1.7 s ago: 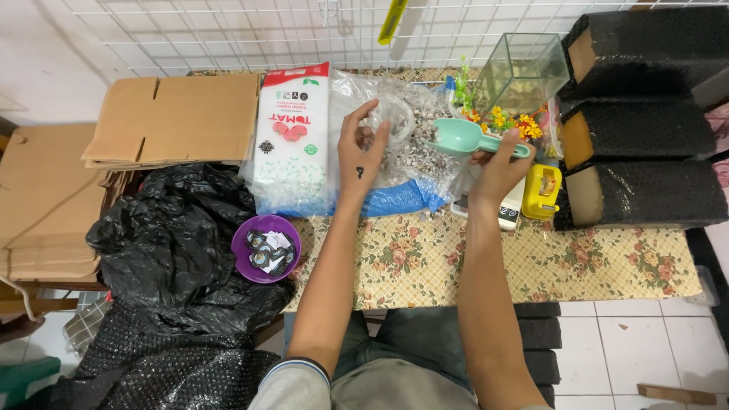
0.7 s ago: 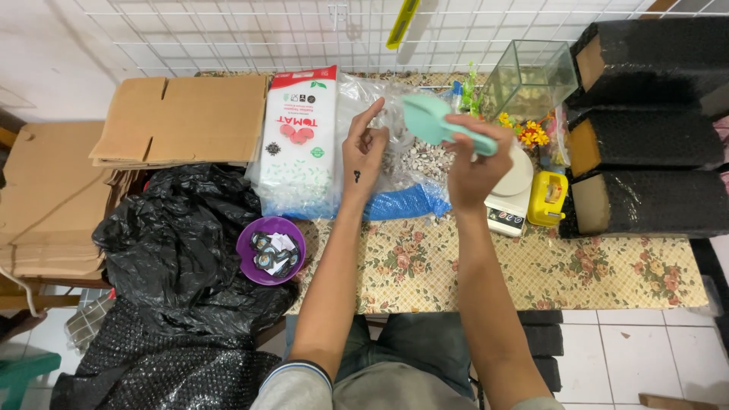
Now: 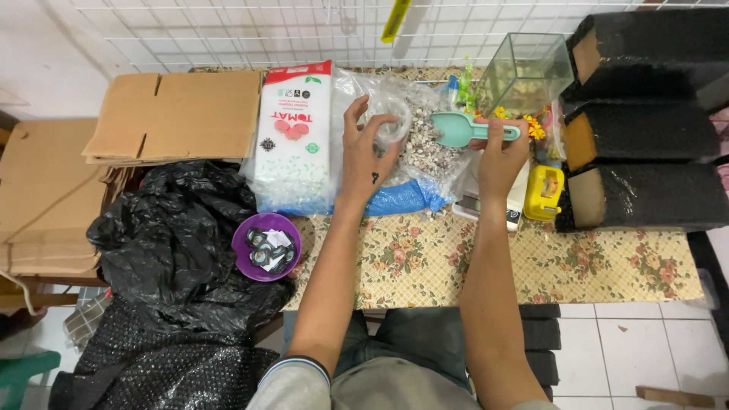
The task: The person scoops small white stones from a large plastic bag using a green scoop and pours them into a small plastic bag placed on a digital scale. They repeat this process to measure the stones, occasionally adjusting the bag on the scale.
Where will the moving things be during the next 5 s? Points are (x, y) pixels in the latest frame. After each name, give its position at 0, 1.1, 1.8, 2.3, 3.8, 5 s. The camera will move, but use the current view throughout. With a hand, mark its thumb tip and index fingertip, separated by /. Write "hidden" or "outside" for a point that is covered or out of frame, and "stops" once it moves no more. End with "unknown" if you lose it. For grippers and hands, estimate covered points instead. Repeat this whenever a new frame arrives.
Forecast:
mint green plastic scoop: (465, 131) (457, 119) (455, 119) (467, 159) (429, 122) (462, 137)
left hand: (400, 139)/(395, 122) (383, 118)/(376, 108) (369, 118)/(365, 102) (403, 153)/(417, 145) (381, 127)/(374, 110) (391, 124)/(387, 124)
right hand: (496, 117)/(492, 126) (511, 117)/(498, 123) (497, 127)/(491, 123) (507, 119)/(498, 137) (464, 111)/(462, 113) (503, 123)/(493, 135)

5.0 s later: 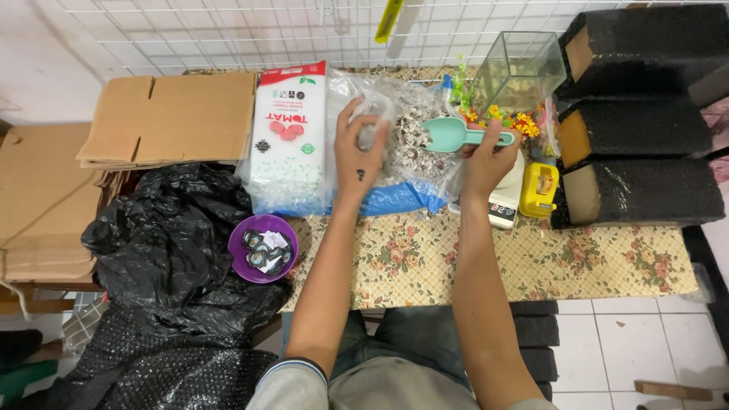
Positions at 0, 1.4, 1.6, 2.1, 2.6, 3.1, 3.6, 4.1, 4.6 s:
mint green plastic scoop: (457, 134) (433, 112) (419, 114) (468, 132) (455, 146) (455, 147) (478, 130) (433, 109) (415, 116)
small clear plastic bag: (375, 123) (386, 124) (386, 125) (391, 123) (390, 121) (388, 122) stops
left hand: (386, 123)/(383, 122) (378, 112)/(375, 104) (373, 111)/(374, 100) (429, 159)/(393, 111) (401, 170)/(388, 116) (401, 142)/(367, 93) (399, 141)/(355, 91) (405, 137)/(373, 92) (401, 138)/(365, 89)
right hand: (498, 119)/(488, 132) (481, 93)/(473, 102) (435, 96)/(434, 104) (507, 108)/(497, 122) (485, 117)/(479, 137) (494, 127)/(485, 140) (531, 127)/(511, 134) (479, 92)/(471, 99) (421, 123)/(428, 119)

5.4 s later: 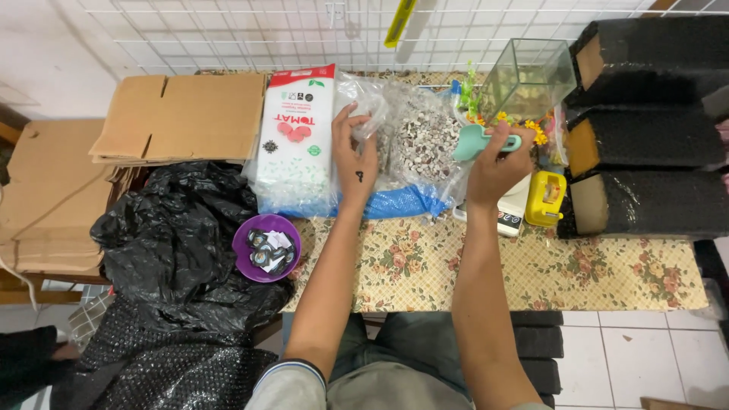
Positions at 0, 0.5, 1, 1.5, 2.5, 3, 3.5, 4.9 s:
mint green plastic scoop: (477, 142) (462, 142) (465, 143) (481, 141) (444, 120) (404, 123) (385, 134) (385, 134)
small clear plastic bag: (371, 118) (387, 132) (389, 131) (388, 128) (381, 126) (353, 128) (414, 161) (601, 171)
left hand: (366, 128)/(369, 120) (391, 133)/(389, 140) (376, 124)/(377, 114) (367, 118)/(365, 108) (399, 155)/(361, 95) (328, 107)/(317, 115) (412, 142)/(421, 138) (489, 213)/(494, 204)
right hand: (506, 122)/(496, 135) (497, 118)/(486, 132) (506, 120)/(495, 136) (539, 124)/(510, 136) (469, 134)/(469, 120) (404, 141)/(413, 133) (394, 186)/(423, 123) (591, 161)/(592, 159)

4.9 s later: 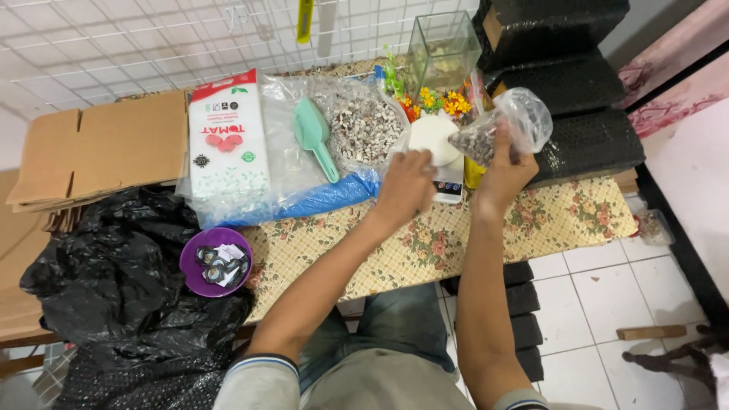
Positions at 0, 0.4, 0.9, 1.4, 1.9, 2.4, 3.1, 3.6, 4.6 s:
mint green plastic scoop: (314, 133) (314, 133) (314, 133) (314, 133) (314, 133) (314, 133) (314, 133) (311, 133) (506, 168)
small clear plastic bag: (501, 128) (500, 132) (488, 127) (463, 117) (441, 136) (435, 148) (437, 143) stops
left hand: (430, 188)/(432, 179) (384, 166)/(392, 146) (384, 145)/(391, 138) (353, 128)/(363, 121) (336, 127)/(353, 121) (339, 128)/(354, 124) (329, 126)/(343, 119) (271, 115)/(277, 105) (419, 112)/(432, 118)
right hand: (498, 121)/(499, 119) (497, 126)/(499, 122) (485, 134)/(485, 134) (455, 122)/(457, 115) (438, 147)/(473, 98) (442, 173)/(452, 135) (503, 133)/(498, 120) (318, 167)/(317, 147) (530, 179)/(529, 171)

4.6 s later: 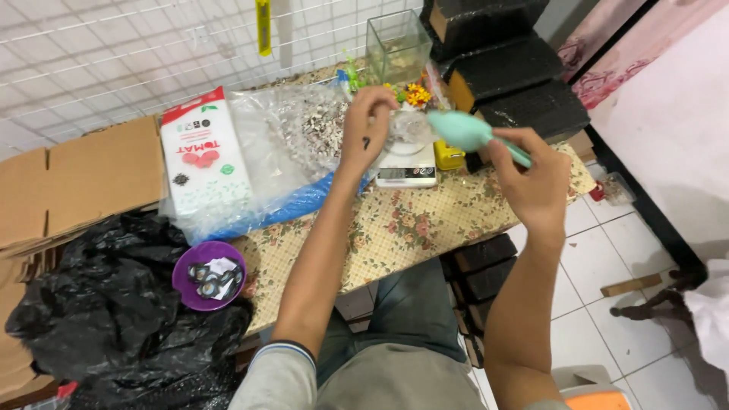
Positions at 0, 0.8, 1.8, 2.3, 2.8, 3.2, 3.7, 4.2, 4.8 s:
mint green plastic scoop: (470, 134) (438, 129) (455, 122) (450, 112) (463, 118) (452, 125) (443, 125) (472, 122) (456, 110)
small clear plastic bag: (409, 126) (415, 127) (414, 129) (421, 125) (425, 123) (421, 127) (417, 127) (428, 122) (405, 127)
left hand: (385, 100)/(397, 103) (426, 104)/(427, 109) (419, 115)/(413, 113) (418, 110)/(425, 107) (417, 144)/(418, 112) (412, 145)/(411, 111) (402, 145)/(415, 120) (430, 141)/(427, 93) (407, 133)/(404, 113)
right hand: (493, 142)/(491, 135) (440, 123)/(446, 123) (462, 117)/(466, 107) (454, 106)/(456, 92) (458, 118)/(468, 98) (460, 121)/(456, 111) (461, 126)/(453, 121) (497, 127)/(487, 126) (482, 111)/(474, 113)

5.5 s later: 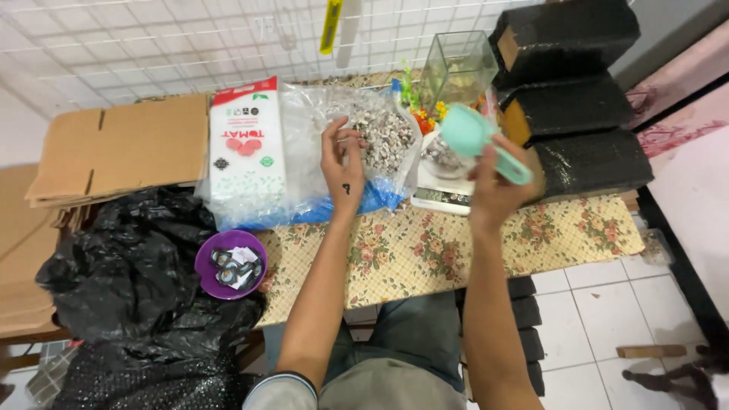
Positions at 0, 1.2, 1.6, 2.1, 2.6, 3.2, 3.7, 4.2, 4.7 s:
mint green plastic scoop: (477, 139) (494, 160) (494, 159) (492, 165) (506, 171) (513, 168) (442, 148) (470, 160) (557, 180)
small clear plastic bag: (444, 157) (477, 156) (466, 150) (466, 149) (480, 155) (466, 147) (462, 154) stops
left hand: (351, 136)/(348, 118) (490, 137)/(488, 130) (445, 159)/(449, 125) (447, 168)/(450, 121) (460, 173)/(481, 146) (454, 163)/(457, 138) (355, 129)/(364, 120) (343, 130)/(354, 125) (410, 144)/(419, 139)
right hand: (489, 146)/(496, 136) (507, 150)/(497, 154) (497, 154)/(495, 153) (513, 169)/(505, 177) (530, 175)/(517, 177) (539, 172)/(527, 174) (463, 150)/(463, 145) (490, 165)/(490, 155) (602, 190)/(580, 185)

